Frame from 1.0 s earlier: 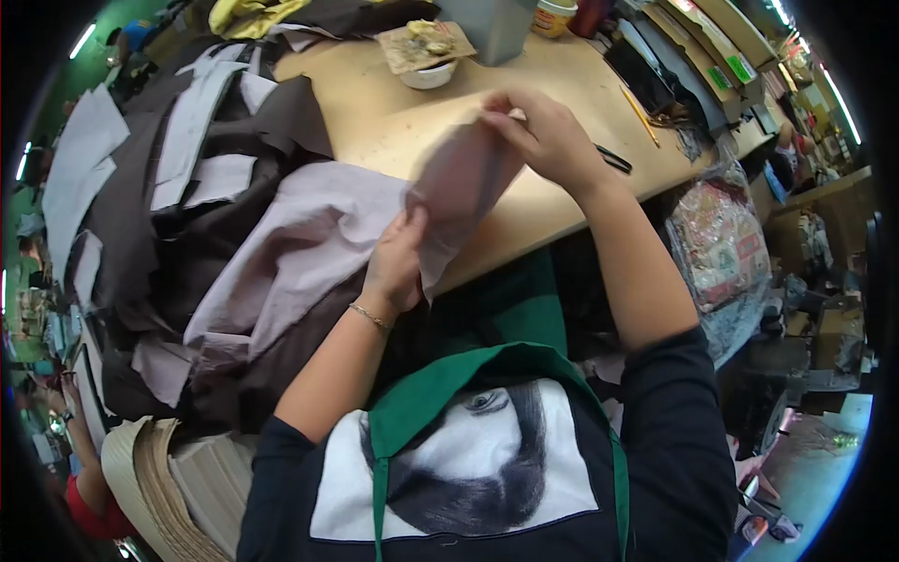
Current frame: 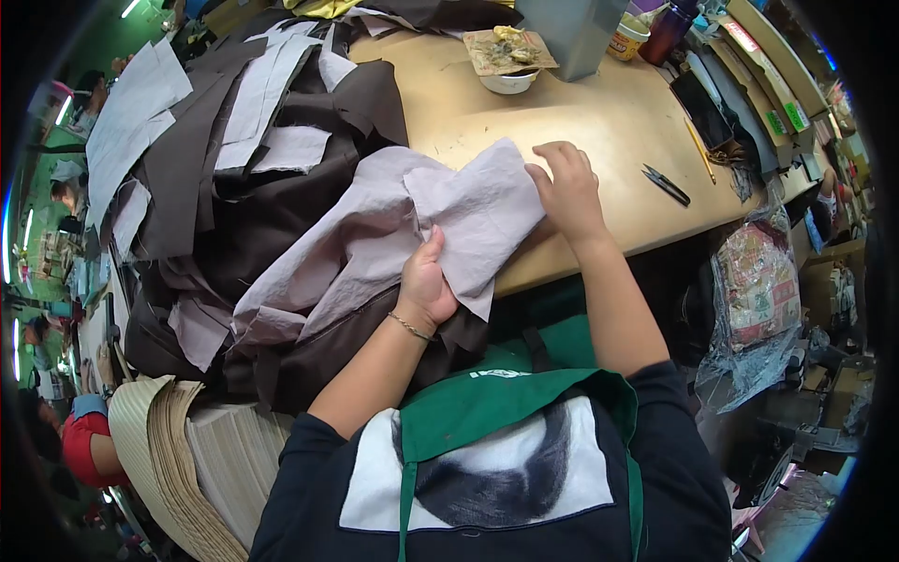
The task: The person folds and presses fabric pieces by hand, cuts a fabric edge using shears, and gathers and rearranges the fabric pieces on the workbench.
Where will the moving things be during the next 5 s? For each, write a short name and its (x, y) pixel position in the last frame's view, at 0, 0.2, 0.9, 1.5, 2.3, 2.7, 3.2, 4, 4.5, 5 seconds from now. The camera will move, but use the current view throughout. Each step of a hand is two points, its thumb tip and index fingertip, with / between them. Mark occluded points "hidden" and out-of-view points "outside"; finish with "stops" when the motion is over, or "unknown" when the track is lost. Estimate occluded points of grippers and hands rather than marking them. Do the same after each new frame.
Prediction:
brown and lilac fabric piece: (368, 246) (373, 242) (351, 272) (333, 311) (298, 342) (437, 342) (727, 540) hidden hidden hidden
brown and lilac fabric piece: (133, 115) (133, 115) (133, 115) (133, 115) (133, 115) (133, 115) (133, 115) (133, 115) (133, 115) (125, 138)
left hand: (437, 220)/(463, 215) (438, 223)/(470, 217) (528, 331)/(526, 300) (256, 436)/(265, 424) (242, 420)/(238, 397) (129, 331)/(138, 288) (340, 259)/(352, 231) (200, 226)/(195, 210) (115, 155)/(111, 150) (150, 153)/(142, 145)
right hand: (523, 172)/(531, 145) (469, 267)/(479, 222) (509, 219)/(525, 179) (418, 281)/(398, 274) (430, 288)/(403, 206) (586, 394)/(568, 349) (752, 490)/(760, 493) (594, 356)/(596, 344) (546, 263)/(543, 235) unknown

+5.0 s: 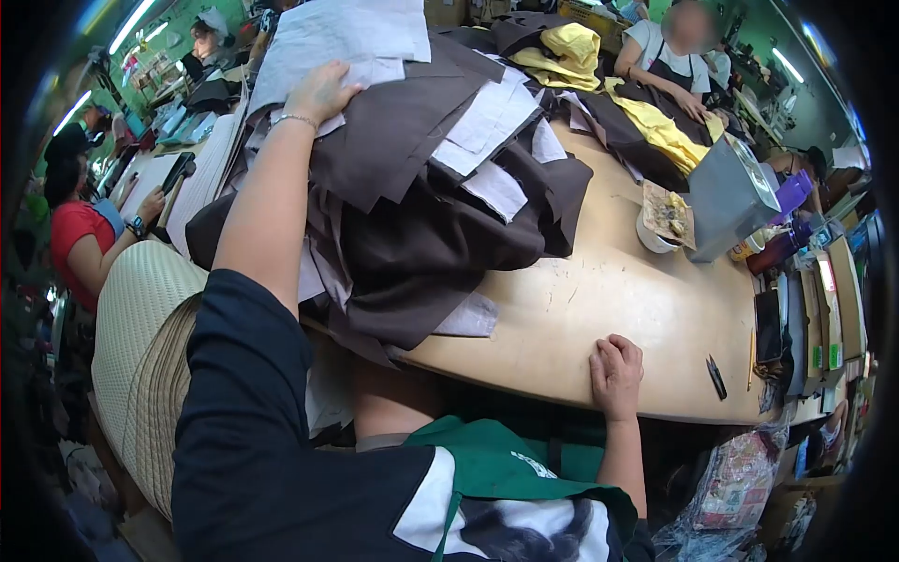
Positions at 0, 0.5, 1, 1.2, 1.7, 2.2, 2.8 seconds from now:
brown and lilac fabric piece: (348, 45) (397, 77) (563, 304) (560, 317) (589, 303) (602, 308) (607, 298)
left hand: (355, 78)/(350, 64) (411, 70)/(408, 71) (578, 439)/(594, 414) (558, 425)/(570, 408) (428, 335)/(439, 305) (444, 351)/(453, 320) (457, 335)/(454, 310)

